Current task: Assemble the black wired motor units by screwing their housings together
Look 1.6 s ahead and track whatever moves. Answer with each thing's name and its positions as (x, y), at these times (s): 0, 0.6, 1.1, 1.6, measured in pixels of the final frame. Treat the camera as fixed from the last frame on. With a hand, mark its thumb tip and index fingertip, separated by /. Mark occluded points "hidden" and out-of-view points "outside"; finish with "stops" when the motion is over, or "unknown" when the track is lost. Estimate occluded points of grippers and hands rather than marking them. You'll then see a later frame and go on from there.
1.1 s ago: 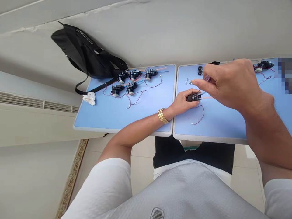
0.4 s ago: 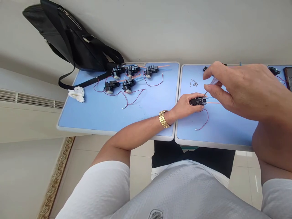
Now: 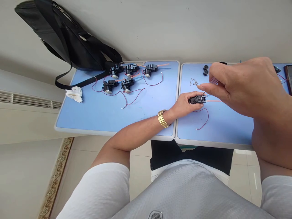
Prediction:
right hand: (205, 82)/(214, 85) (206, 76)/(209, 79) (209, 83)/(210, 86) (207, 81)/(204, 82)

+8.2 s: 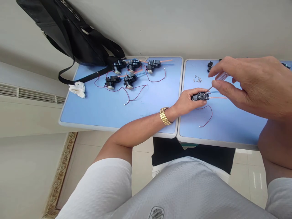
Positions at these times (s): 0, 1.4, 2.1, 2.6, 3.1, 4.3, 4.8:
small clear-handled screwdriver: (218, 81) (216, 84) (219, 81) (218, 81) (221, 80) (222, 88) (225, 91)
right hand: (216, 81)/(213, 79) (215, 84)/(221, 87) (215, 81)/(226, 83) (216, 84)/(218, 84) (216, 80)/(227, 84) (211, 89)/(211, 89) (209, 92)/(214, 95)

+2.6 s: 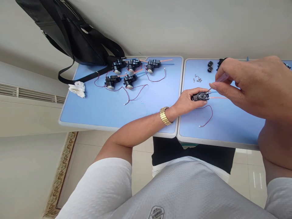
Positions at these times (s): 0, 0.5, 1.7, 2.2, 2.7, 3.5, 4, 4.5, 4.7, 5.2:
black wired motor unit: (200, 97) (200, 97) (200, 97) (200, 98) (202, 98) (187, 97) (152, 81) (148, 79) stops
small clear-handled screwdriver: (218, 81) (221, 80) (222, 87) (225, 90) (223, 95) (218, 97) (217, 94) (219, 93) (218, 91) (223, 89)
left hand: (206, 103)/(209, 93) (206, 104)/(209, 94) (206, 102)/(211, 92) (205, 103)/(210, 94) (208, 105)/(211, 89) (186, 103)/(184, 94) (153, 85)/(147, 90) (156, 78)/(152, 77) (203, 106)/(200, 106) (205, 91)/(193, 99)
right hand: (216, 83)/(218, 83) (216, 80)/(227, 83) (211, 89)/(211, 89) (209, 92)/(214, 95) (208, 100)/(211, 97) (201, 100)/(207, 104) (203, 97)/(204, 100) (205, 95)/(206, 97) (206, 93)/(206, 94) (214, 85)/(211, 87)

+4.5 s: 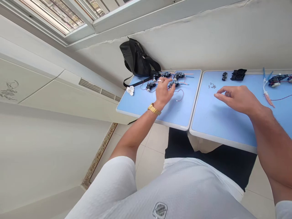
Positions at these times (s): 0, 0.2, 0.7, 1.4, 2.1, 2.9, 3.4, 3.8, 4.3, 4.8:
small clear-handled screwdriver: (228, 94) (227, 93) (233, 92) hidden hidden hidden (244, 83) (250, 86) hidden hidden
black wired motor unit: (290, 78) (290, 78) (290, 78) (290, 78) outside (212, 98) (210, 103) (208, 102) stops
left hand: (179, 83)/(176, 83) (212, 103)/(210, 105) (215, 92)/(205, 99) (217, 94)/(209, 99) (217, 94)/(208, 100) (212, 108)/(226, 97) (215, 110)/(219, 104) (214, 109)/(214, 104) (214, 107)/(211, 104) (213, 105)/(211, 103)
right hand: (214, 95)/(217, 98) (216, 94)/(217, 96) (224, 88)/(222, 90) outside outside (217, 97)/(215, 94) (272, 39)/(242, 66) (262, 55)/(245, 73) (239, 81)/(244, 72) (238, 86)/(245, 83)

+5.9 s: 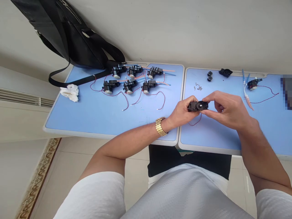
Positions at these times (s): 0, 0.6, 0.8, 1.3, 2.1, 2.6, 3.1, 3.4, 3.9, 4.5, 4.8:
small clear-handled screwdriver: hidden hidden hidden hidden (233, 97) (237, 93) (245, 76) (238, 80) (240, 74) (240, 78) (242, 79)
black wired motor unit: (194, 107) (194, 108) (196, 107) (202, 107) (200, 109) (200, 111) stops
black plastic housing cover: (200, 105) (200, 106) (202, 105) (205, 106) (204, 107) (203, 109) (202, 110) stops
black plastic housing cover: (225, 72) (225, 72) (225, 72) (225, 72) (225, 72) (225, 72) (225, 72) (225, 72) (225, 72) (224, 77) (224, 82)
left hand: (201, 112)/(194, 109) (199, 112)/(194, 108) (203, 115)/(197, 109) (201, 106)/(200, 109) (205, 103)/(206, 107) (210, 117)/(205, 111) (210, 117)/(205, 111) (210, 119)/(206, 112) stops
right hand: (202, 110)/(202, 105) (202, 111)/(203, 107) (204, 109)/(204, 106) (236, 81)/(222, 87) (243, 67)/(231, 72) (252, 62)/(236, 76) (239, 72)/(239, 69) (256, 65)/(239, 78) (238, 74)/(236, 71) (242, 80)/(236, 78) (245, 80)/(240, 80)

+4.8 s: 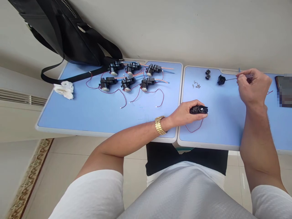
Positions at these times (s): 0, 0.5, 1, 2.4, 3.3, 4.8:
small clear-handled screwdriver: (239, 77) (236, 76) (237, 76) (234, 80) (227, 78) (210, 87)
right hand: (242, 79)/(237, 78) (235, 78)/(231, 76) (239, 77)/(232, 77) (236, 81)/(232, 80) (231, 76)/(227, 79) (208, 89)/(207, 87)

